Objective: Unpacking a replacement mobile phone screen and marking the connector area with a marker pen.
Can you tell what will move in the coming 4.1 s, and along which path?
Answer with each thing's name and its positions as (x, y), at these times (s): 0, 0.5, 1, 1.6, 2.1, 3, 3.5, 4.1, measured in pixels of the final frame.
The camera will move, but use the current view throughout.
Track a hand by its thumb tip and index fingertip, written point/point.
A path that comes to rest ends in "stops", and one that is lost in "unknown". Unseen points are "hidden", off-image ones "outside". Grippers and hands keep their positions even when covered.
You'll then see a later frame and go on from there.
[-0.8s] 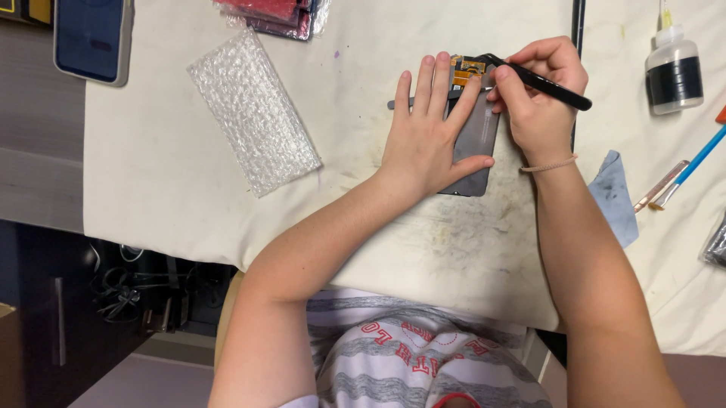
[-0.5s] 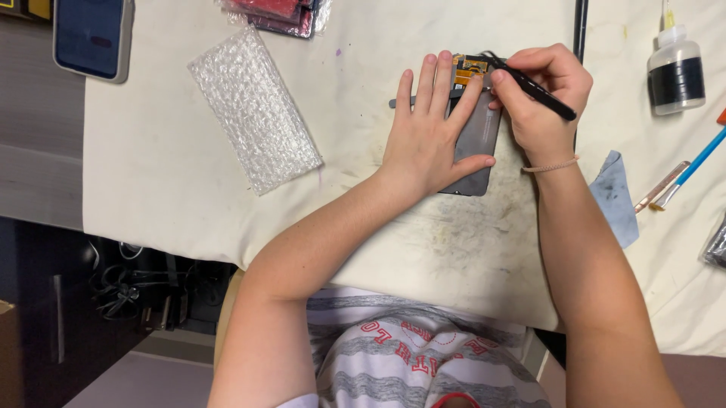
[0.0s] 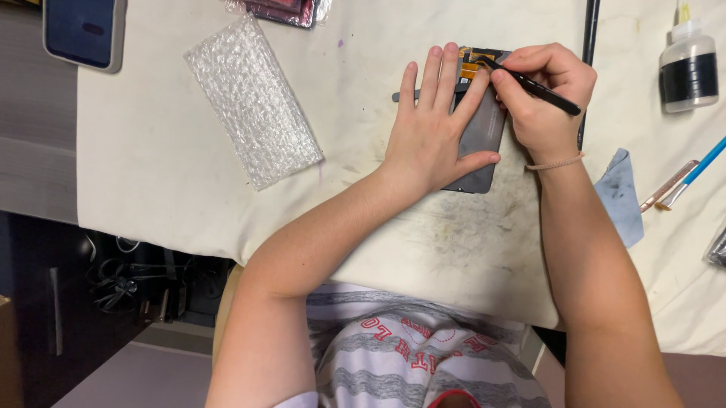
left hand: (499, 158)/(486, 67) (500, 158)/(487, 68) (500, 158)/(487, 68) (500, 159)/(487, 68) (501, 159)/(487, 69) (499, 159)/(486, 70) (499, 158)/(487, 69) (499, 157)/(471, 65)
right hand: (497, 69)/(509, 70) (499, 67)/(512, 69) (501, 69)/(511, 73) (502, 70)/(510, 71) (498, 73)/(508, 73) (502, 69)/(511, 70) (500, 71)/(510, 75) (502, 61)/(507, 54)

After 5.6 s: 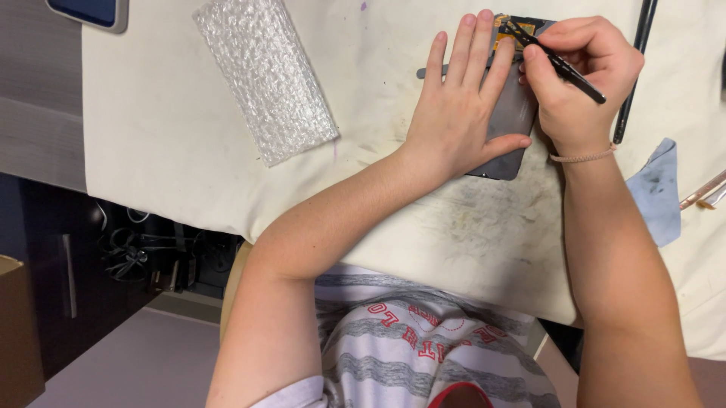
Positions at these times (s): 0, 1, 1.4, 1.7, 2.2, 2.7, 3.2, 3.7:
black curved tweezers: (556, 62) (559, 60) (592, 51) (573, 55) (578, 60) (584, 59) (581, 63) (588, 62)
right hand: (535, 45)/(547, 44) (531, 41)/(544, 43) (560, 32)/(576, 37) (546, 41)/(561, 44) (546, 44)/(558, 47) (552, 40)/(562, 47) (553, 48)/(564, 53) (558, 44)/(571, 52)

